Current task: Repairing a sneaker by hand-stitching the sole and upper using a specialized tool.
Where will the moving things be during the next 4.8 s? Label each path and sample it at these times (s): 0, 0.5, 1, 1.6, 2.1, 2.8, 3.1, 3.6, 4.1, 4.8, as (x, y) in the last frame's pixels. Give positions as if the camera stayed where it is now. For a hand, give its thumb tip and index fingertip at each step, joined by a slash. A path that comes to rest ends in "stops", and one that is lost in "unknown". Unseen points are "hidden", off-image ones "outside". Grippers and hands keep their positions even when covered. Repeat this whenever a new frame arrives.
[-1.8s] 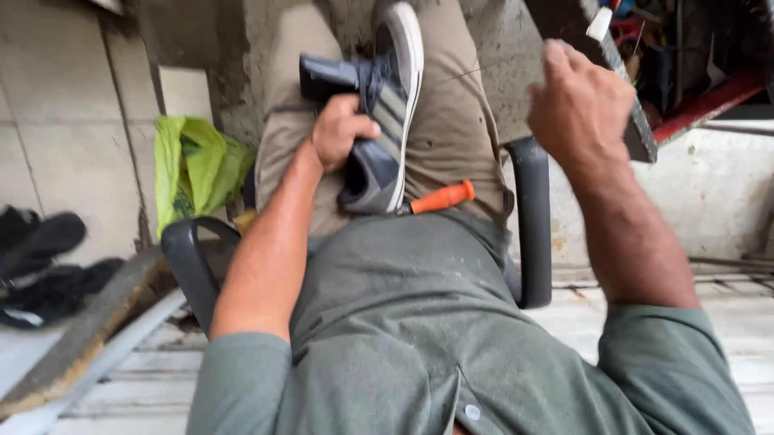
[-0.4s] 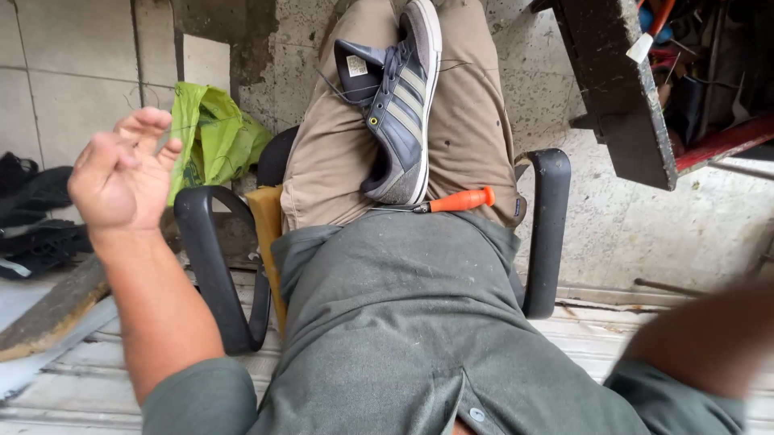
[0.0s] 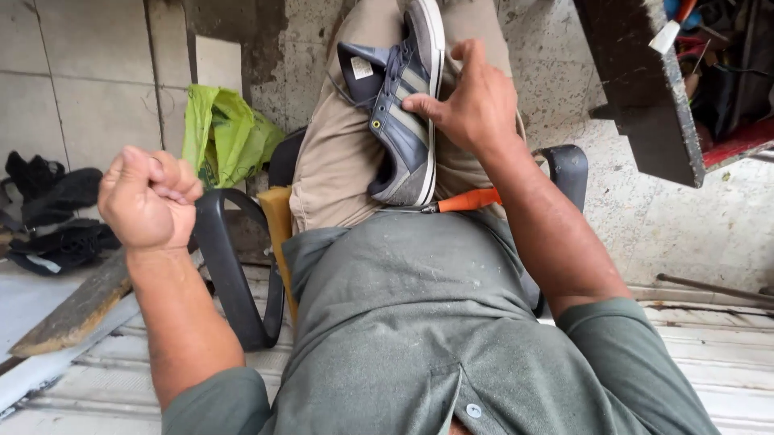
navy and gray striped sneaker: (404, 106) (404, 112) (404, 114) (411, 112) (405, 105) (391, 106) (379, 105) (378, 92) (350, 93) (356, 94)
orange-handled stitching awl: (452, 203) (452, 203) (452, 203) (452, 203) (452, 203) (452, 203) (452, 203) (449, 195) (502, 160) (461, 104)
left hand: (130, 149)/(156, 183) (13, 263)/(5, 272) (11, 269)/(27, 287) (100, 235)/(99, 243) (410, 164)/(375, 135) (374, 146)/(361, 113) (358, 145)/(347, 106) (330, 139)/(313, 88) (309, 119)/(301, 104) (317, 121)/(300, 105)
right hand: (401, 104)/(460, 57) (404, 106)/(452, 85) (404, 108)/(446, 83) (466, 111)/(481, 53) (479, 63)/(433, 27) (469, 136)/(418, 110) (440, 172)/(400, 150) (451, 210)/(451, 187) (504, 185)/(500, 154) (459, 121)/(456, 97)

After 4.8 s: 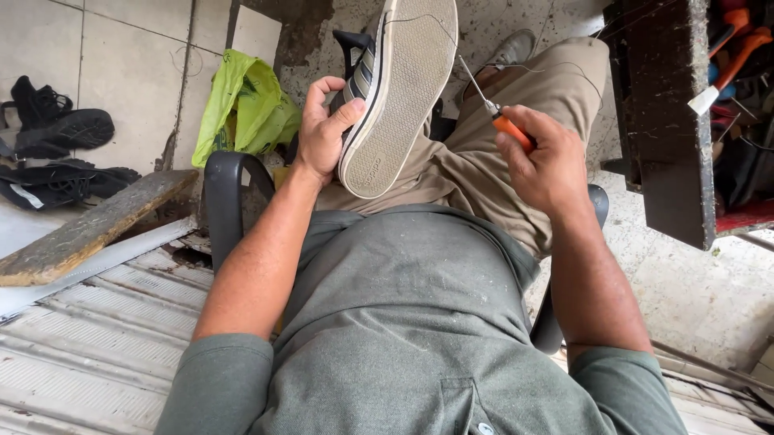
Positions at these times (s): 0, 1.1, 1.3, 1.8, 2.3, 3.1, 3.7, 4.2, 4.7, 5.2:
navy and gray striped sneaker: (399, 91) (397, 96) (395, 95) (391, 78) (390, 80) (388, 78) (389, 73) (503, 128) (489, 124) (479, 123)
orange-handled stitching awl: (502, 122) (453, 192) (454, 192) (492, 133) (485, 111) (474, 104) (528, 169) (650, 258) (601, 232) (620, 185)
thin dark stitching thread: (556, 69) (556, 69) (556, 69) (556, 69) (556, 69) (556, 69) (556, 69) (556, 69) (556, 69) (522, 109)
left hand: (359, 106)/(344, 88) (355, 104)/(341, 90) (355, 103)/(341, 88) (356, 92)/(335, 69) (365, 97)/(340, 74) (356, 93)/(336, 74) (345, 100)/(342, 70) (453, 152)/(455, 99) (445, 153)/(442, 103) (440, 151)/(440, 107)
right hand: (500, 136)/(502, 112) (449, 207)/(446, 187) (452, 205)/(448, 185) (492, 150)/(492, 126) (484, 122)/(487, 101) (479, 114)/(481, 95) (543, 175)/(525, 175) (626, 286)/(658, 226) (576, 189)/(573, 197) (623, 132)/(627, 152)

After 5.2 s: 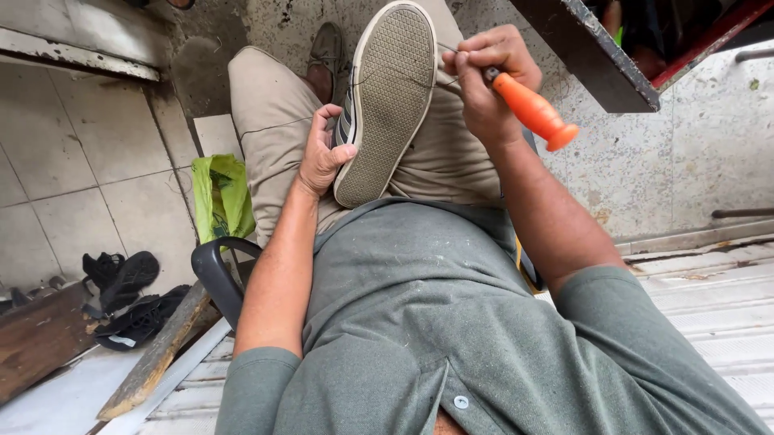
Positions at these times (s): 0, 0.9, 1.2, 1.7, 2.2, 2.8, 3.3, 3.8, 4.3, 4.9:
navy and gray striped sneaker: (385, 106) (383, 106) (383, 108) (384, 108) (385, 107) (387, 103) (391, 103) (371, 113) (355, 116) (357, 119)
orange-handled stitching awl: (513, 93) (517, 87) (504, 97) (488, 106) (487, 98) (525, 79) (471, 221) (467, 167) (408, 118) (386, 112)
thin dark stitching thread: (393, 79) (399, 63) (404, 65) (405, 62) (406, 63) (398, 67) (325, 92) stops
left hand: (353, 151)/(340, 114) (351, 150)/(339, 114) (352, 150)/(341, 114) (353, 150)/(341, 114) (353, 147)/(342, 110) (355, 144)/(343, 111) (348, 125)/(342, 104) (349, 125)/(348, 109) (346, 129)/(328, 88) (347, 129)/(333, 91)
right hand: (460, 53)/(474, 68) (469, 40)/(484, 63) (456, 48)/(473, 70) (447, 54)/(460, 72) (452, 51)/(462, 70) (462, 36)/(474, 56) (485, 222)/(450, 204) (467, 184)/(450, 155) (429, 138)/(414, 117) (413, 128)/(396, 109)

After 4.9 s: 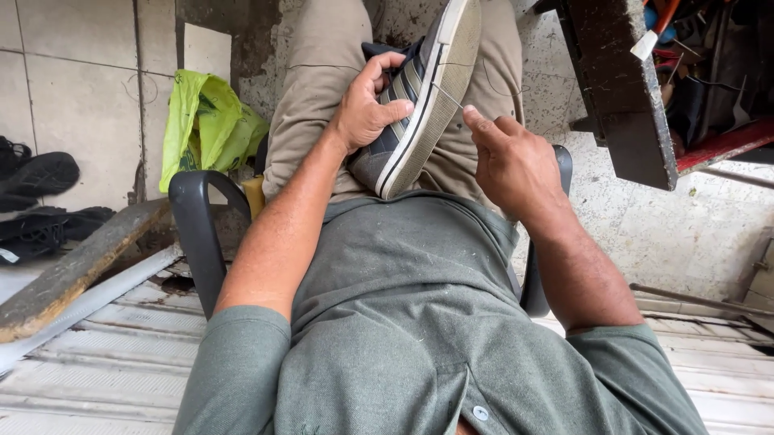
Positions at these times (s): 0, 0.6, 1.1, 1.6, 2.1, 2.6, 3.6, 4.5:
navy and gray striped sneaker: (421, 99) (423, 102) (421, 98) (421, 98) (420, 98) (402, 131) (397, 130) (396, 130)
orange-handled stitching awl: (460, 105) (462, 119) (462, 118) (471, 104) (508, 152) (525, 183) (482, 161) (482, 161)
left hand: (410, 106)/(405, 61) (408, 106)/(403, 62) (407, 106)/(402, 64) (410, 107)/(403, 64) (414, 96)/(411, 48) (411, 114)/(416, 59) (402, 123)/(404, 72) (399, 123)/(404, 74)
right hand: (482, 131)/(469, 106) (478, 150)/(468, 124) (478, 146)/(468, 121) (486, 132)/(479, 108) (504, 178)/(502, 122) (523, 206)/(530, 158) (483, 172)/(478, 145) (481, 172)/(476, 144)

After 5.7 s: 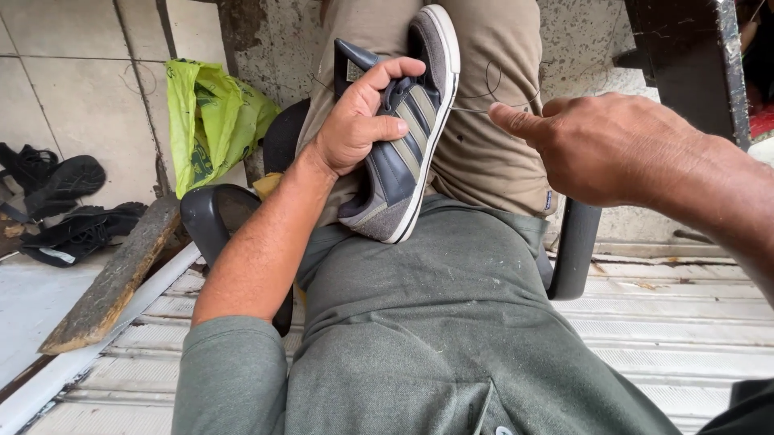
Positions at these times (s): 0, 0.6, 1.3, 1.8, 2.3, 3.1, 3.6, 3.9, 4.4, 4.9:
navy and gray striped sneaker: (409, 130) (407, 116) (406, 112) (406, 111) (406, 110) (403, 114) (409, 119) (429, 125) (427, 115) (425, 109)
orange-handled stitching awl: (481, 112) (471, 104) (457, 96) hidden hidden (590, 133) (584, 132) (603, 133) (609, 129) (604, 123)
left hand: (406, 128)/(421, 69) (401, 125)/(420, 66) (400, 122)/(421, 54) (401, 121)/(420, 56) (399, 120)/(419, 54) (402, 114)/(381, 26) (402, 99)/(384, 19) (428, 101)/(400, 39) (303, 95)/(309, 94) (368, 98)/(400, 84)
right hand: (552, 141)/(492, 107) (541, 133)/(479, 102) (529, 124)/(464, 94) (518, 130)/(455, 100) (510, 135)/(448, 103) (479, 99)/(475, 101) (467, 96)/(471, 91) (488, 102)/(492, 93) (488, 91)/(489, 85) (492, 83)/(491, 83)

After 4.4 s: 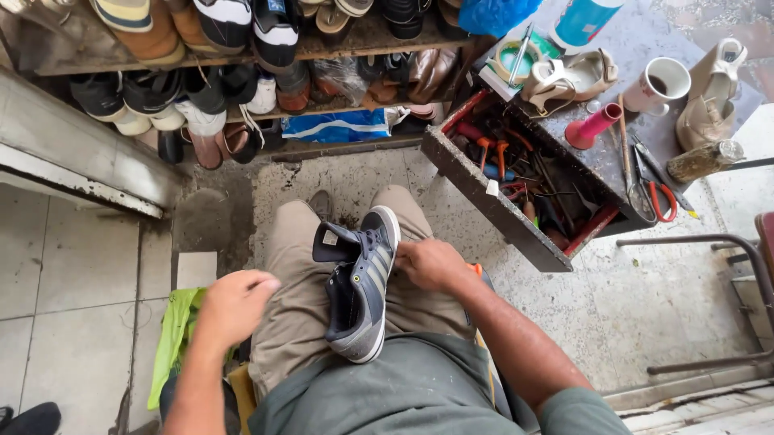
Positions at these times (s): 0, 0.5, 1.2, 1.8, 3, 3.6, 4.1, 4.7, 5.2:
navy and gray striped sneaker: (362, 285) (362, 283) (363, 285) (356, 291) (345, 279) (348, 281) (350, 278) (358, 277) (342, 280)
orange-handled stitching awl: (474, 269) (474, 268) (469, 270) (458, 270) (420, 328) stops
thin dark stitching thread: hidden hidden hidden hidden (378, 247) (401, 262) (400, 243) (402, 269) (379, 257)
left hand: (275, 282)/(279, 283) (316, 274)/(339, 267) (370, 265)/(381, 264) (377, 284)/(364, 282) (346, 284)/(349, 278) (357, 281)/(352, 271) (362, 283)/(353, 284) (364, 284)/(360, 284) (348, 289)/(349, 282)
right hand: (395, 262)/(398, 261) (399, 259)/(401, 261) (391, 259)/(398, 262) (385, 266)/(394, 263) (404, 250)/(402, 238) (441, 287)/(450, 273) (444, 255)/(443, 217) (456, 297)/(459, 285) (395, 245)/(409, 252)

